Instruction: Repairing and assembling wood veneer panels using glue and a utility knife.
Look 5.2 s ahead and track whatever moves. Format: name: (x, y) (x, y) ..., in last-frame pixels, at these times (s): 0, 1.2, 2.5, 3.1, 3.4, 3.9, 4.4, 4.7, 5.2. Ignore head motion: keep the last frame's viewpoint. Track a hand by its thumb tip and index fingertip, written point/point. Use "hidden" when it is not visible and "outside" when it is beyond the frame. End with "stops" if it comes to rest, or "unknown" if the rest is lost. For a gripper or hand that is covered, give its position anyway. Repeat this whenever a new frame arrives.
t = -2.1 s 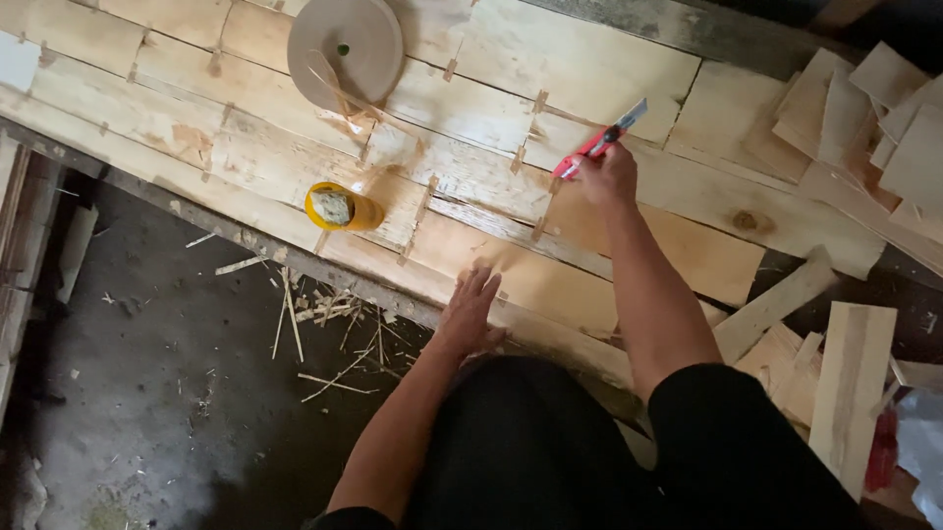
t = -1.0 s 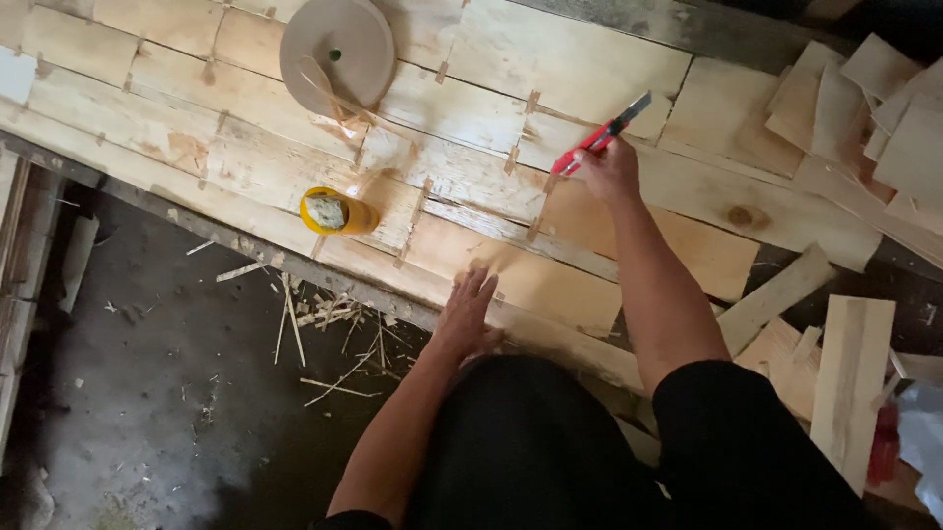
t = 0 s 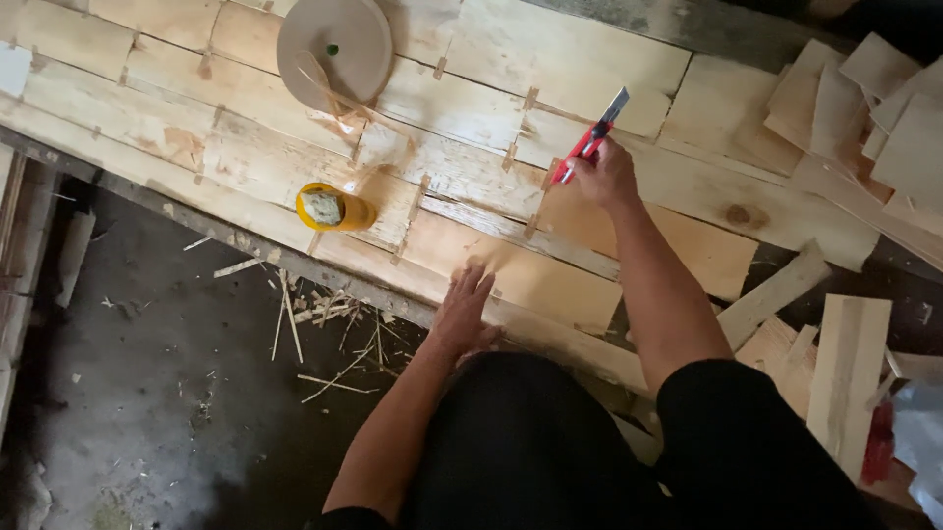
red utility knife: (592, 137) (608, 124) (531, 122) (538, 103) (540, 103) (575, 78) (573, 47) (570, 42) (571, 39)
left hand: (501, 330)/(490, 273) (499, 333)/(488, 273) (482, 255)/(472, 207) (486, 246)/(474, 199) (487, 245)/(476, 199) (486, 245)/(476, 199) (486, 243)/(475, 197) stops
right hand: (569, 159)/(583, 152) (578, 130)/(594, 129) (523, 147)/(539, 142) (533, 128)/(544, 126) (530, 124)/(544, 125) (557, 94)/(576, 97) (559, 66)/(573, 69) stops

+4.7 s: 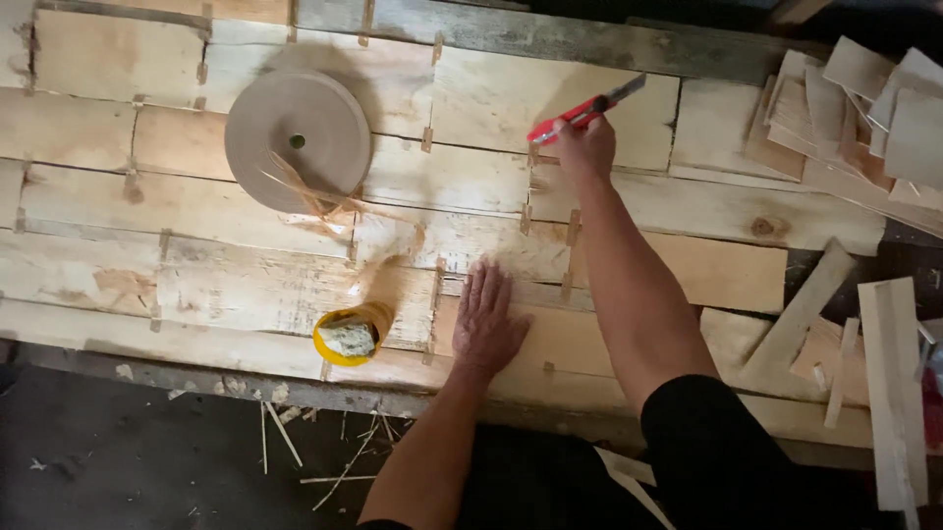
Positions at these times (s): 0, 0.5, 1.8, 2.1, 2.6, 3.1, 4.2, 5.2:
red utility knife: (585, 110) (588, 107) (650, 211) stops
right hand: (558, 122)/(571, 121) (561, 119)/(574, 119) (504, 188)/(535, 138) (502, 191)/(535, 141) (504, 179)/(548, 132) (505, 185)/(532, 138) (502, 193)/(530, 141) (519, 246)/(530, 196)

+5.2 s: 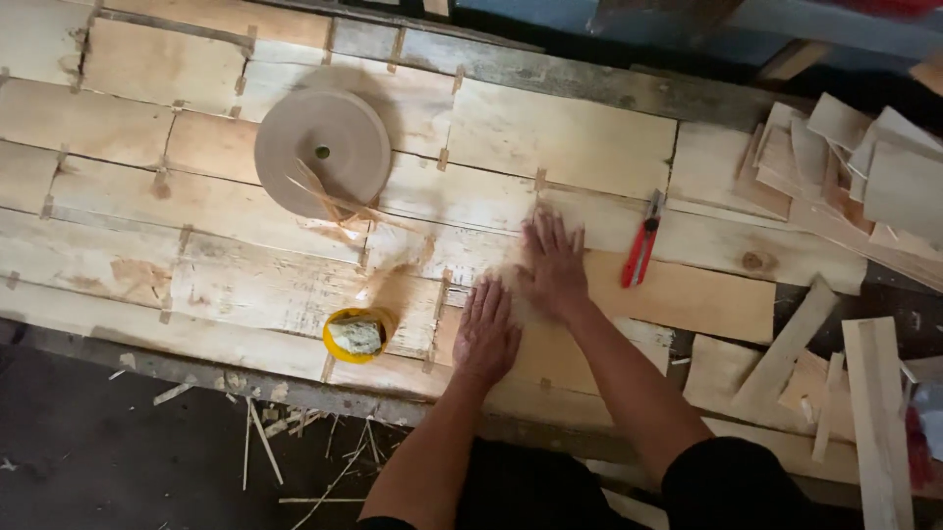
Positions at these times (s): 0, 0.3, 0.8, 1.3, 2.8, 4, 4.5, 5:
left hand: (518, 327)/(505, 288) (514, 325)/(501, 287) (514, 326)/(501, 287) (515, 326)/(502, 283) (503, 331)/(487, 279) (503, 403)/(466, 349) stops
right hand: (516, 267)/(529, 222) (512, 266)/(532, 219) (511, 279)/(532, 228) (502, 272)/(527, 222) (500, 274)/(520, 224) (487, 302)/(508, 250) (501, 285)/(523, 235) (529, 269)/(566, 224)

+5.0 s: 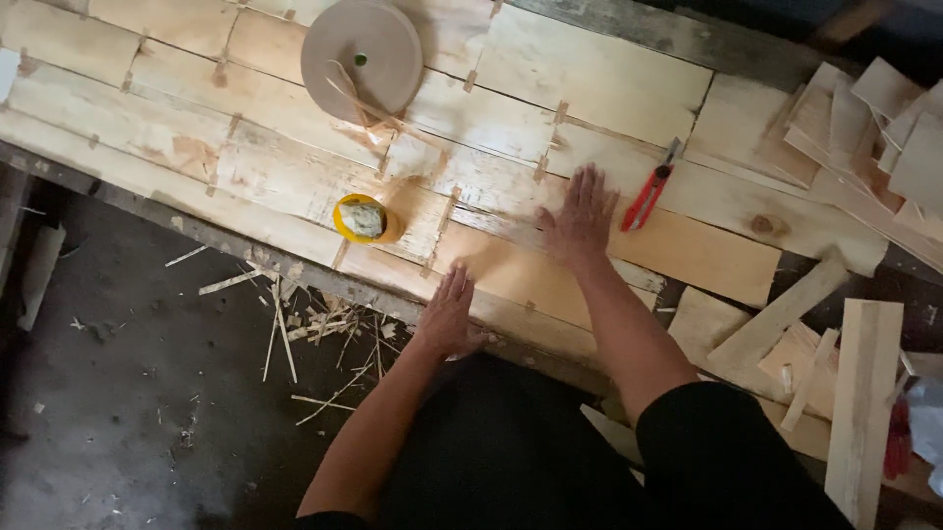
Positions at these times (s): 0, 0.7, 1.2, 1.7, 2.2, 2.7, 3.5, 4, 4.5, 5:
right hand: (539, 208)/(582, 169) (542, 223)/(585, 174) (554, 235)/(579, 182) (545, 269)/(569, 215) (532, 282)/(561, 228) (530, 286)/(563, 233) (531, 279)/(560, 235) (524, 269)/(564, 225) (535, 263)/(578, 224) (535, 261)/(568, 216)

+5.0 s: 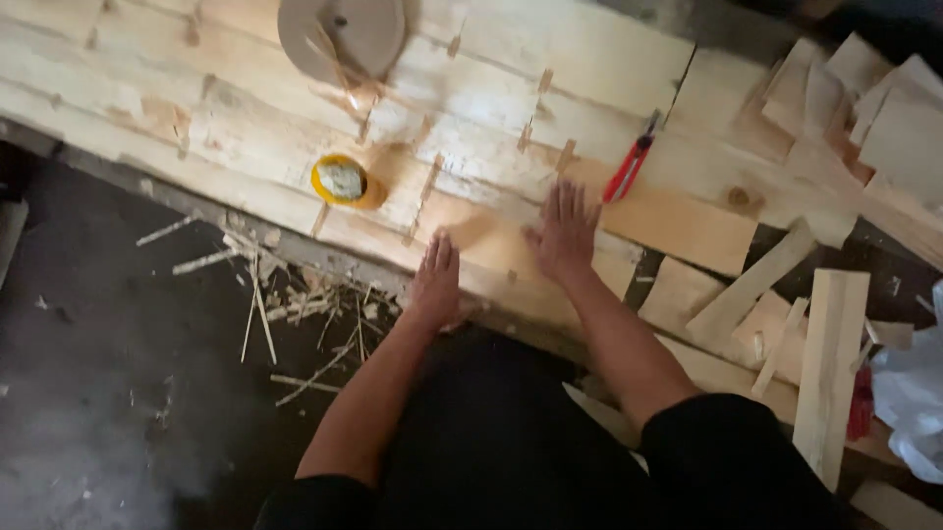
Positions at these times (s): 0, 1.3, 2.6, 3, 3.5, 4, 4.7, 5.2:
yellow glue container with sponge top: (343, 181) (343, 181) (350, 164) (503, 69) (657, 36) (627, 27) stops
left hand: (478, 300)/(451, 243) (413, 271)/(409, 267) (380, 283)/(369, 280) (373, 282)/(370, 278) (389, 273)/(384, 272) (401, 262)/(397, 268) (411, 267)/(404, 235) (409, 265)/(401, 234)
right hand: (524, 230)/(556, 184) (431, 279)/(432, 230) (353, 183)/(374, 152) (487, 91)/(525, 77) (627, 60)/(679, 56) (602, 91)/(656, 79) (493, 132)/(539, 99) (492, 108)/(539, 69)

